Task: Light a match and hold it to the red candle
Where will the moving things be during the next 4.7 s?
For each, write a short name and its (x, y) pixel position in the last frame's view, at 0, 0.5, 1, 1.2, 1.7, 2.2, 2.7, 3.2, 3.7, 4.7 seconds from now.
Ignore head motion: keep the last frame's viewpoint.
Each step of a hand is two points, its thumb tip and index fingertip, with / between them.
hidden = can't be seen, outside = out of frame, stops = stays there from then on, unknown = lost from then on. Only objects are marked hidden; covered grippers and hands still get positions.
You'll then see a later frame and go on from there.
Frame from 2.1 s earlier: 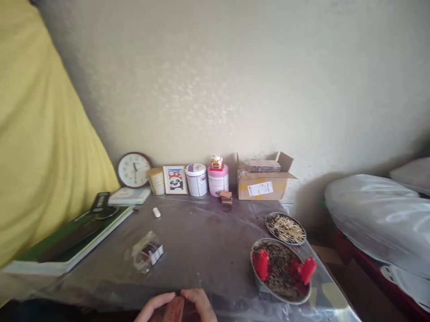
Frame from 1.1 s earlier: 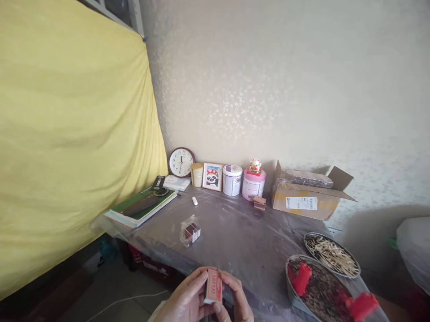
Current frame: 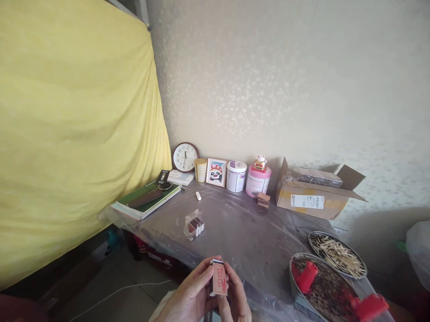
small red matchbox: (219, 278) (219, 279) (218, 278) (215, 277) (210, 293) (207, 295) (208, 297) (208, 297) (209, 297) (204, 289)
left hand: (213, 267)/(220, 260) (214, 269)/(222, 260) (213, 268)/(222, 258) (210, 265)/(221, 261) (214, 271)/(222, 276) (211, 274)/(220, 281) (212, 276)/(221, 283) (213, 276)/(221, 285) (214, 278)/(223, 284) (205, 272)/(217, 268)
right hand: (223, 289)/(224, 266) (222, 288)/(225, 265) (220, 287)/(224, 263) (221, 288)/(225, 262) (223, 281)/(216, 287) (221, 283)/(216, 289) (221, 285)/(218, 293) (220, 286)/(218, 294) (222, 287)/(221, 297) (241, 280)/(240, 284)

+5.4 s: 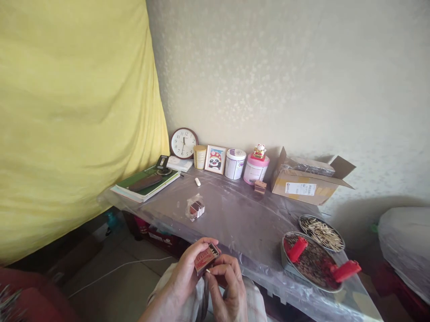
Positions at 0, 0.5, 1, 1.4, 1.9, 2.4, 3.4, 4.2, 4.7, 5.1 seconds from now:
small red matchbox: (206, 259) (208, 265) (208, 277) (209, 284) (232, 278) (253, 272) (277, 266) (252, 258) (246, 258) (245, 256)
wooden matchstick: (209, 271) (210, 274) (213, 288) (229, 282) hidden hidden (305, 263) (335, 259) (319, 251) (311, 246)
left hand: (209, 245)/(214, 244) (210, 250)/(215, 251) (207, 263)/(216, 257) (208, 269)/(210, 266) unknown
right hand: (210, 273)/(208, 275) (214, 275)/(212, 279) (217, 291)/(214, 295) (228, 293)/(227, 291) unknown

